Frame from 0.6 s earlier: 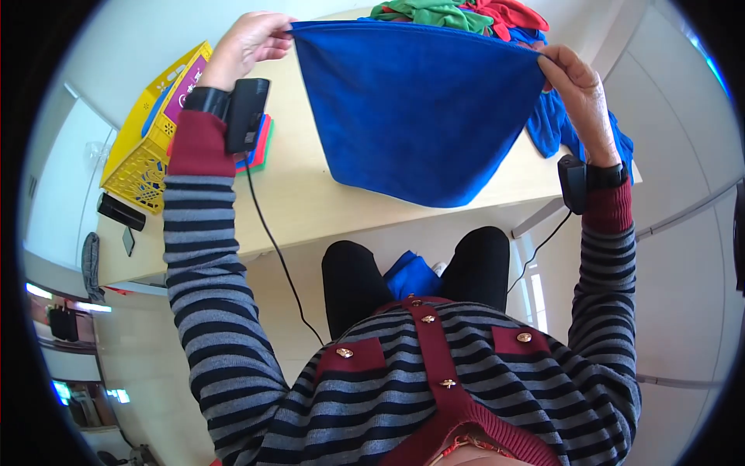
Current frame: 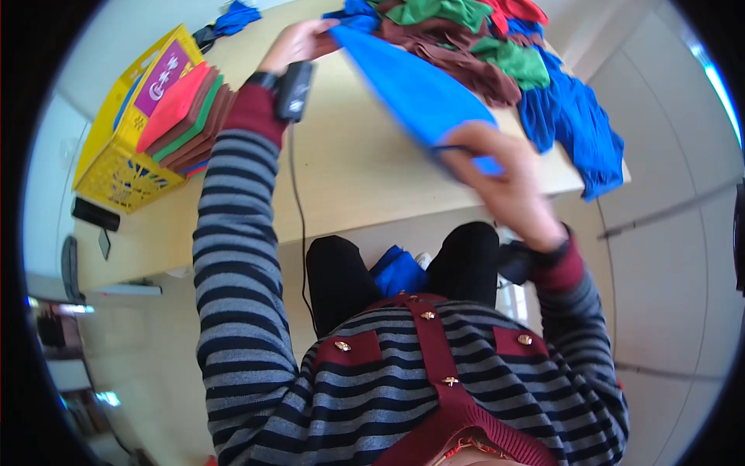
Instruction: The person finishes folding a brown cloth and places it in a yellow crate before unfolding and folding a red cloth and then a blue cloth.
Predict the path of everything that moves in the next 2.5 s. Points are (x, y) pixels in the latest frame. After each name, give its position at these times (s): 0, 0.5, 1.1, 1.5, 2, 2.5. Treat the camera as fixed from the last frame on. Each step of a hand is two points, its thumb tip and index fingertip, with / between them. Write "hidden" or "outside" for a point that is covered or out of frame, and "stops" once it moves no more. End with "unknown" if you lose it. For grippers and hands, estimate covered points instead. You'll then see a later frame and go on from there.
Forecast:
blue cloth: (419, 96) (372, 157) (372, 157) (368, 159) stops
left hand: (325, 21)/(340, 25) (295, 173)/(297, 163) (361, 212)/(355, 190) (444, 193)/(443, 190) (437, 189)/(440, 185) (438, 195)/(445, 189)
right hand: (446, 160)/(441, 145) (329, 201)/(327, 197) (461, 197)/(464, 181) (455, 198)/(461, 189) (451, 186)/(454, 180) (454, 190)/(445, 176)

